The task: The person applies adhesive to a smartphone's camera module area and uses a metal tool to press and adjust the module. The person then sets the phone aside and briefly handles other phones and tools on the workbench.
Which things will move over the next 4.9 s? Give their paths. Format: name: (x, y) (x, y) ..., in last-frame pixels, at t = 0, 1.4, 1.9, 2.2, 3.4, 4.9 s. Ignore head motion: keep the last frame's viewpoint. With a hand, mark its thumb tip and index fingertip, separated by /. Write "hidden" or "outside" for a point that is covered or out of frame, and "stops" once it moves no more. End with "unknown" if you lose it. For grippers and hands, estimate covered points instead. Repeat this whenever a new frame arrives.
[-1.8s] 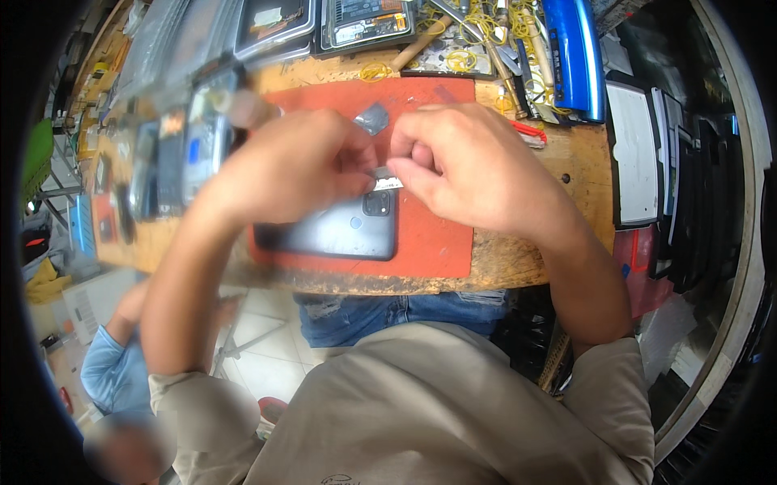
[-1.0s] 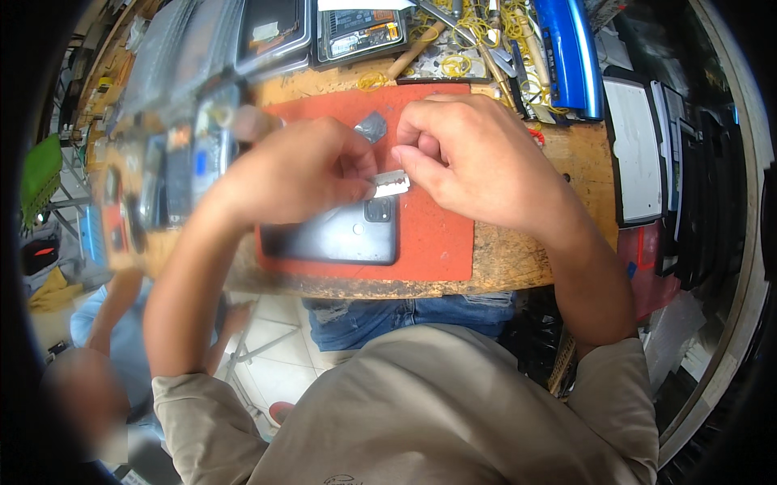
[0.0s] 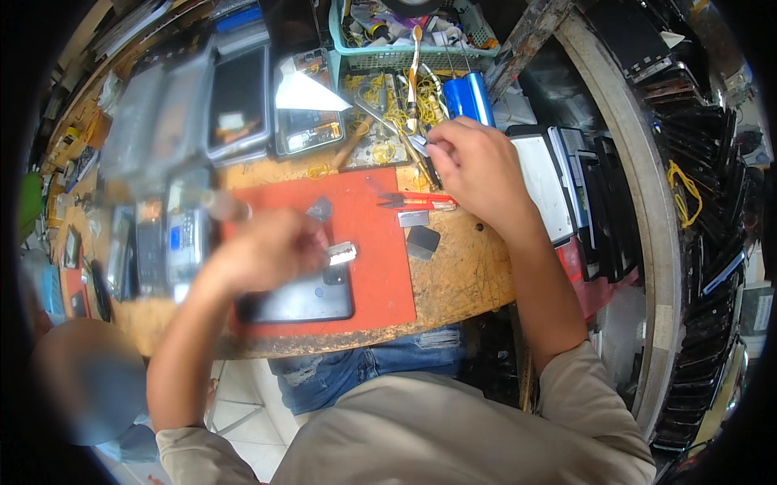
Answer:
flat metal pry tool: hidden (453, 166) (391, 243) (393, 241) (393, 235) (376, 220)
right hand: (433, 147)/(435, 137) (467, 191)/(471, 183) (357, 261)/(361, 253) (359, 262)/(361, 256) (357, 257)/(359, 253) (345, 246)/(348, 244)

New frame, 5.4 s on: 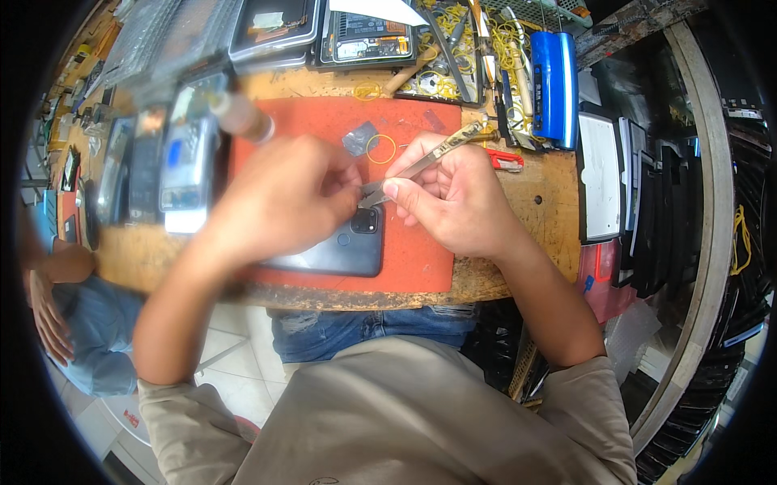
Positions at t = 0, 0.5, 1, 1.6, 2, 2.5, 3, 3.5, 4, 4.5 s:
double-edge razor blade: (371, 194) (355, 140) (350, 146) stops
flat metal pry tool: (427, 161) (424, 160) (421, 158) (423, 162) (424, 162) (422, 161) (414, 152) (421, 160) (421, 157) (423, 163)
left hand: (346, 193)/(339, 190) (328, 157)/(324, 147) (322, 286)/(321, 188) (325, 282)/(320, 198) (328, 281)/(325, 200) stops

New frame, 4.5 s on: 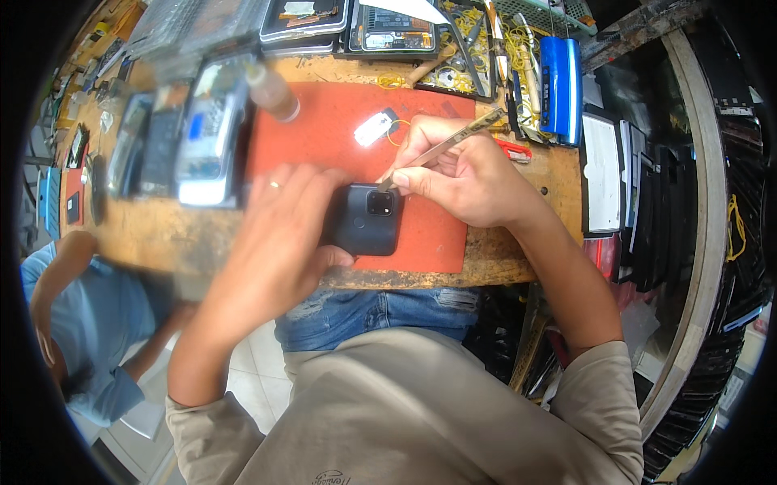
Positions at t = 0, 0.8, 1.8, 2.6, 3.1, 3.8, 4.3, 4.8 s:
dark smartphone: (334, 217) (333, 219) (340, 212) (320, 216) stops
flat metal pry tool: (439, 149) (435, 140) (468, 174) (468, 203) (466, 204) (466, 198) stops
needle-tip squeeze bottle: (273, 93) (273, 93) (273, 93) (273, 93) (266, 86) (269, 264) (280, 287) (280, 260)
left hand: (337, 259)/(346, 180) (337, 258)/(345, 182) (341, 241)/(347, 182) (274, 124)/(226, 84) (287, 87)/(275, 63) (299, 254)/(256, 240) (296, 296)/(264, 261) (275, 275)/(280, 242)
right hand: (393, 181)/(400, 174) (388, 182)/(394, 175) (411, 197)/(412, 196) (410, 210)/(416, 214) (407, 213)/(413, 218) (407, 209)/(415, 212) (407, 210)/(412, 212) (405, 215)/(412, 216)

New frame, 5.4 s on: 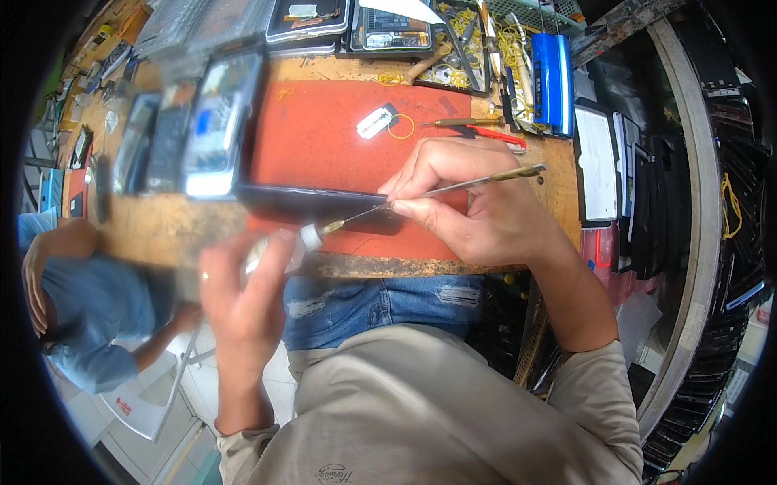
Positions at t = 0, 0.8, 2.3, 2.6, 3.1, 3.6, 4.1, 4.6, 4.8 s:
dark smartphone: (321, 206) (320, 207) (359, 208) (373, 211) (373, 212) stops
flat metal pry tool: (464, 186) (465, 186) (465, 184) (468, 203) (447, 209) (468, 210) (465, 199) (469, 206) (470, 211)
needle-tip squeeze bottle: (282, 247) (283, 245) (293, 90) stops
left hand: (274, 267)/(285, 230) (271, 264)/(285, 226) (347, 206)/(346, 188) (357, 211)/(360, 201) (356, 215)/(358, 205) (358, 216)/(359, 204) (359, 216)/(359, 208) (354, 219)/(358, 207) (353, 219)/(357, 214)

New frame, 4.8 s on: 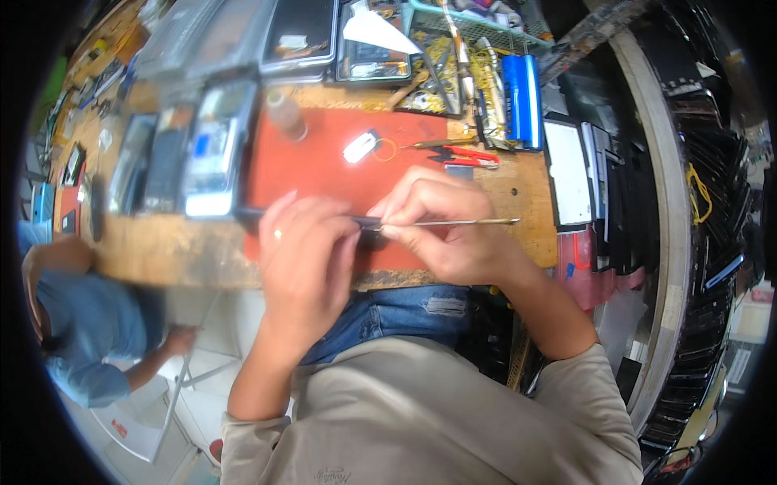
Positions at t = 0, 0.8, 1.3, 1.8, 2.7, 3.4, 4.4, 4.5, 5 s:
dark smartphone: (367, 230) (358, 232) (365, 231) (362, 229) (361, 227) (318, 225) stops
flat metal pry tool: (449, 222) (415, 228) (434, 231) (448, 227) (442, 226) (451, 228) (451, 237) (451, 236) (453, 250)
left hand: (343, 235)/(348, 230) (345, 234)/(346, 226) (347, 235)/(349, 231) (344, 234)/(347, 227) (350, 240)/(351, 228) (358, 251)/(361, 230) stops
right hand: (386, 227)/(404, 230) (373, 236)/(382, 227) (382, 238)/(385, 232) (388, 231)/(397, 225) (390, 227)/(395, 222) (391, 227)/(399, 224) (390, 234)/(397, 234) (391, 231)/(398, 229) (391, 237)/(401, 237)

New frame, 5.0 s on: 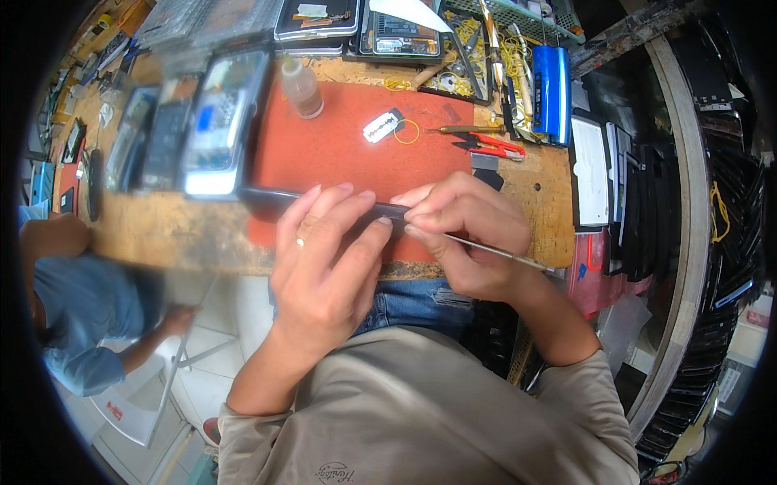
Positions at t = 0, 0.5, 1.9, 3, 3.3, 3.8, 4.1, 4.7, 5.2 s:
dark smartphone: (334, 213) (334, 213) (345, 218) (372, 208) (376, 202) (373, 200) (339, 199) stops
flat metal pry tool: (478, 246) (469, 272) (471, 230) (471, 160) (456, 139) (445, 134) (443, 135) stops
needle-tip squeeze bottle: (301, 90) (301, 90) (301, 90) (301, 90) (301, 90) (301, 90) (301, 90) (272, 84) (297, 166)
right hand: (411, 227)/(424, 228) (418, 227)/(419, 234) (409, 217)/(417, 218) (410, 182)/(420, 174) (404, 163)/(416, 161) (419, 141)/(418, 144) (417, 144)/(415, 149) (410, 149)/(410, 153) (407, 148)/(412, 157)

